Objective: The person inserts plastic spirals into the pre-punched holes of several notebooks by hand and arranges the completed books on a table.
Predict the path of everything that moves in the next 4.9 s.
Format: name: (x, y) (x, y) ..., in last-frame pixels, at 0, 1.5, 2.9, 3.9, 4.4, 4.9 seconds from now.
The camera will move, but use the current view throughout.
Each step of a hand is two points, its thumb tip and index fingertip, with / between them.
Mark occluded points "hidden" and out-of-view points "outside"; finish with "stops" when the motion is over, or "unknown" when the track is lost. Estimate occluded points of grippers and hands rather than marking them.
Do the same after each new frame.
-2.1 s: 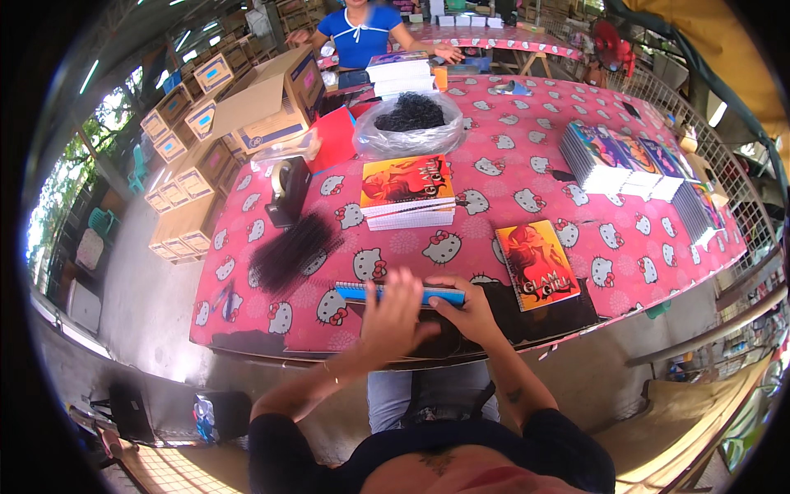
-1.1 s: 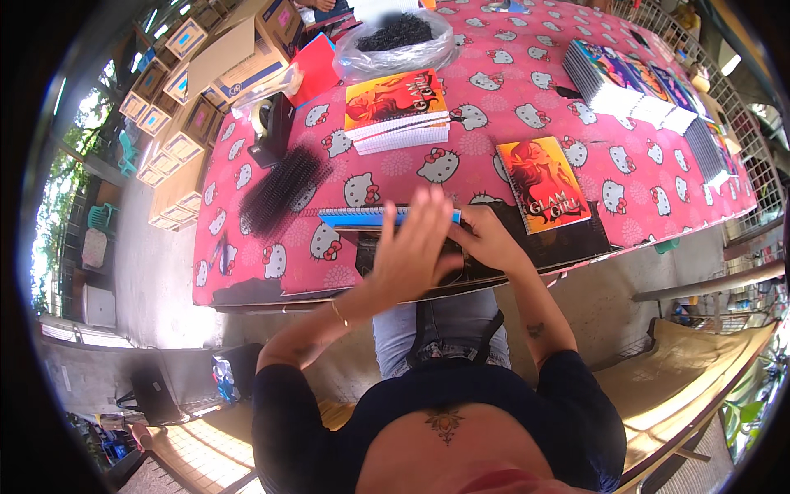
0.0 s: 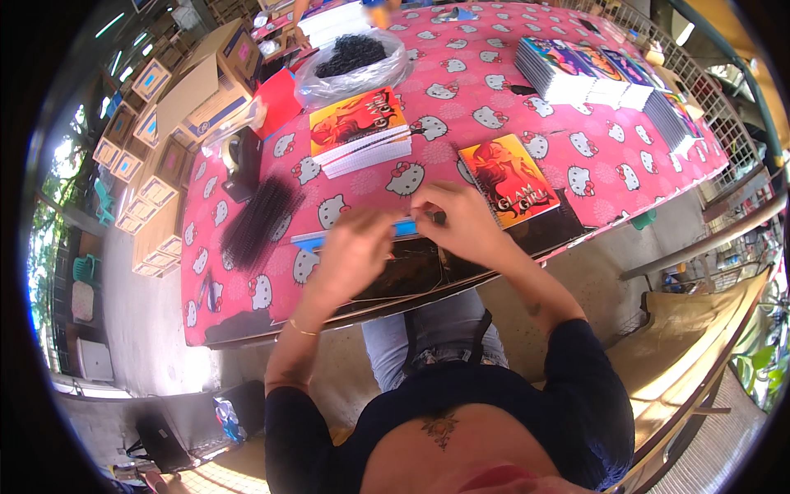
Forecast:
orange and blue Glam Girl notebook: (355, 235) (514, 179) stops
orange and blue Glam Girl notebook: (358, 121) (395, 206) (390, 221) (382, 213) stops
left hand: (385, 226)/(392, 208) (350, 195)/(359, 174) (289, 229)/(283, 210) (312, 241)/(308, 229) (314, 242)/(310, 233) (314, 244)/(310, 240)
right hand: (417, 226)/(423, 204) (423, 238)/(419, 219) (422, 225)/(425, 197) (332, 233)/(336, 227) stops

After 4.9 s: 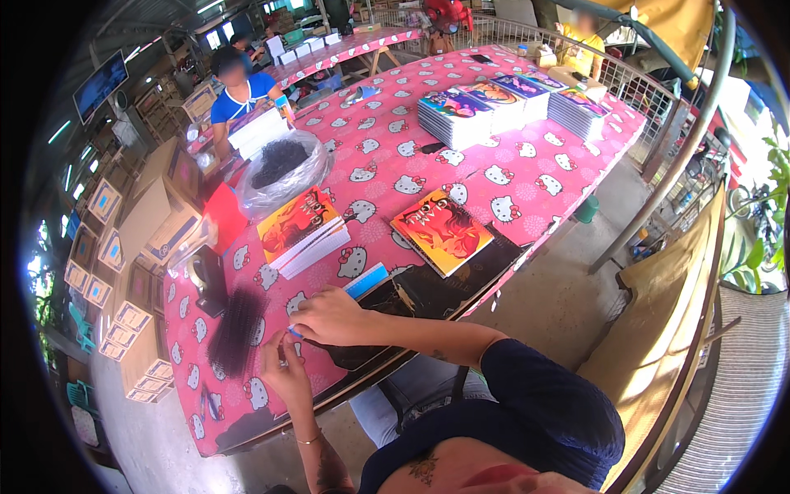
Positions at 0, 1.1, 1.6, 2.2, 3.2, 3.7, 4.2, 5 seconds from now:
orange and blue Glam Girl notebook: (339, 300) (342, 301) (343, 298) (352, 300) (351, 300) (352, 298) (357, 297) (337, 314)
black plastic spiral: (268, 345) (271, 341) (279, 335) (294, 327) (294, 318) (294, 312) (309, 310) (289, 330)
left hand: (289, 340)/(285, 337) (295, 330)/(289, 328) (337, 339)/(292, 320) (346, 337)/(305, 313) (333, 328)/(314, 300) (337, 320)/(301, 289) (345, 313)/(312, 282) (331, 319)/(319, 300)
right hand: (301, 330)/(303, 323) (307, 329)/(307, 322) (312, 319)/(315, 315) (338, 316)/(332, 308) (340, 314)/(337, 306) (344, 315)/(333, 291) (359, 306)/(355, 286) (358, 310)/(350, 301)

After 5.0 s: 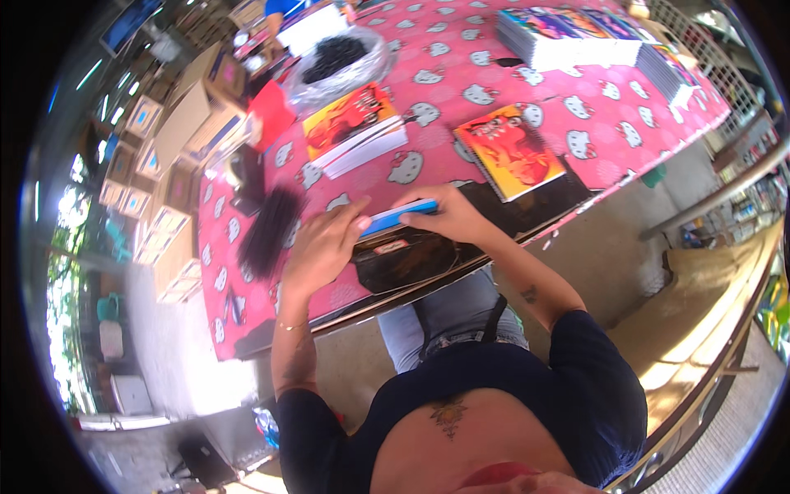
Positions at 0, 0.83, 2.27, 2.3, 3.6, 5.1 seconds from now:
orange and blue Glam Girl notebook: (380, 222) (379, 225) (373, 226) (372, 225) (367, 220) (507, 145)
black plastic spiral: (323, 235) (314, 247) (339, 228) (342, 224) (356, 215) hidden
left hand: (373, 227)/(362, 204) (386, 233)/(374, 210) (415, 247)/(381, 198) (416, 244)/(383, 195) (360, 224)/(365, 205) (336, 151)/(335, 143)
right hand: (405, 221)/(397, 209) (405, 223)/(394, 211) (415, 224)/(407, 215) (414, 223)/(405, 213) (415, 229)/(405, 191) (482, 183)/(476, 144)

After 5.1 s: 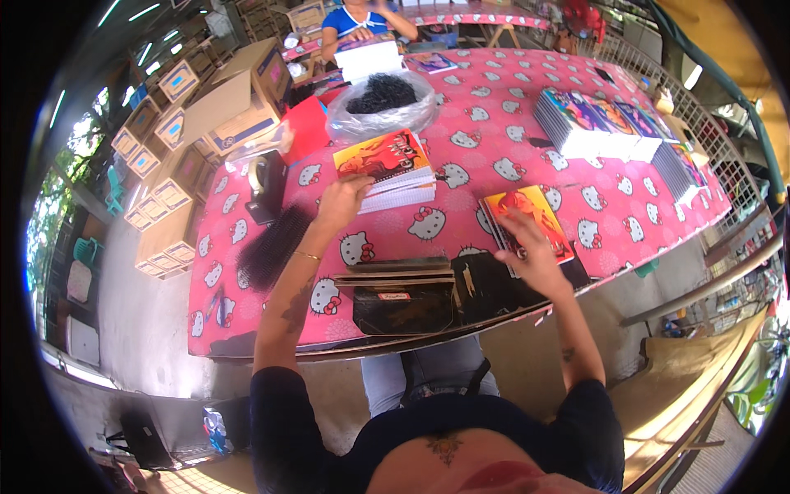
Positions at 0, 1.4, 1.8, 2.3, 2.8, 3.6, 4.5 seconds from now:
orange and blue Glam Girl notebook: (381, 158) (415, 243) (402, 277) (413, 271) (416, 271) (406, 268) (409, 267)
black plastic spiral: hidden hidden hidden hidden hidden (315, 284) (325, 266)
left hand: (367, 190)/(368, 182) (381, 222)/(381, 213) (370, 281)/(371, 252) (304, 256)/(298, 244) (313, 243)/(303, 229) (336, 277)/(332, 266) (384, 285)/(349, 251)
right hand: (499, 258)/(503, 221) (452, 271)/(448, 260) (437, 287)/(439, 257) (440, 277)/(448, 260) (449, 273)/(455, 260) (365, 274)/(363, 261) (379, 270)/(376, 263)

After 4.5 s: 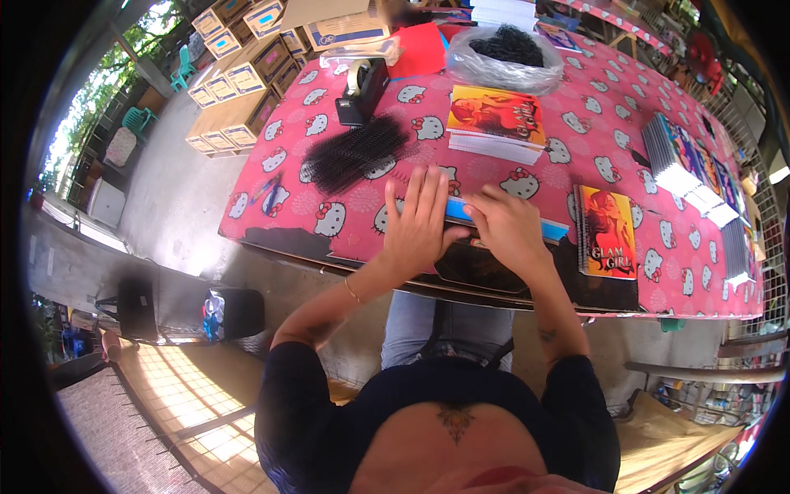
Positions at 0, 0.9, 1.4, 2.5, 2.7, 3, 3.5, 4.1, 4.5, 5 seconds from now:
orange and blue Glam Girl notebook: (505, 219) (505, 219) (505, 221) (491, 215) (490, 214) (485, 215) (471, 211) (471, 211) (471, 213) (619, 225)
black plastic spiral: (413, 185) (414, 187) (415, 192) (436, 194) (435, 191) (446, 196) (463, 197) (468, 202) (473, 207) hidden
left hand: (467, 228)/(446, 179) (452, 206)/(452, 193) (454, 213)/(456, 199) (469, 252)/(484, 197) (480, 238)/(491, 178) (492, 243)/(507, 186) (507, 244)/(515, 189) (521, 243)/(525, 201) (511, 227)/(515, 214) (506, 136)/(511, 120)
right hand: (470, 210)/(469, 202) (470, 214)/(472, 203) (477, 217)/(472, 202) (502, 223)/(499, 200) (508, 226)/(515, 182) (516, 230)/(535, 194) (509, 234)/(504, 221) (528, 230)/(524, 219) (527, 224)/(533, 213) (639, 231)/(650, 215)

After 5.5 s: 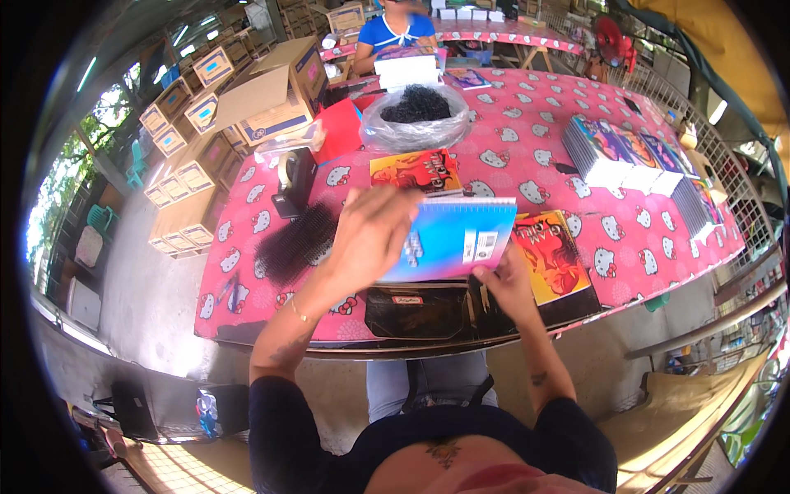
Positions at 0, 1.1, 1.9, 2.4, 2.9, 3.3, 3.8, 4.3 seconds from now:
orange and blue Glam Girl notebook: (442, 240) (405, 279) (422, 275) (428, 272) stops
black plastic spiral: hidden hidden (316, 246) (335, 298) (333, 282) (336, 279) (340, 275) (357, 264)
left hand: (405, 215)/(415, 201) (371, 284)/(355, 266) (321, 240)/(316, 229) (359, 286)/(355, 277) (355, 274)/(353, 275) (362, 274)/(356, 265) (371, 277)/(368, 262) (408, 306)/(375, 265)
right hand: (474, 271)/(482, 242) (439, 296)/(454, 262) (450, 278)/(463, 250) (379, 274)/(383, 270) (379, 275)/(382, 270) (379, 276)/(383, 271) (393, 274)/(390, 267) (394, 269)/(391, 263)

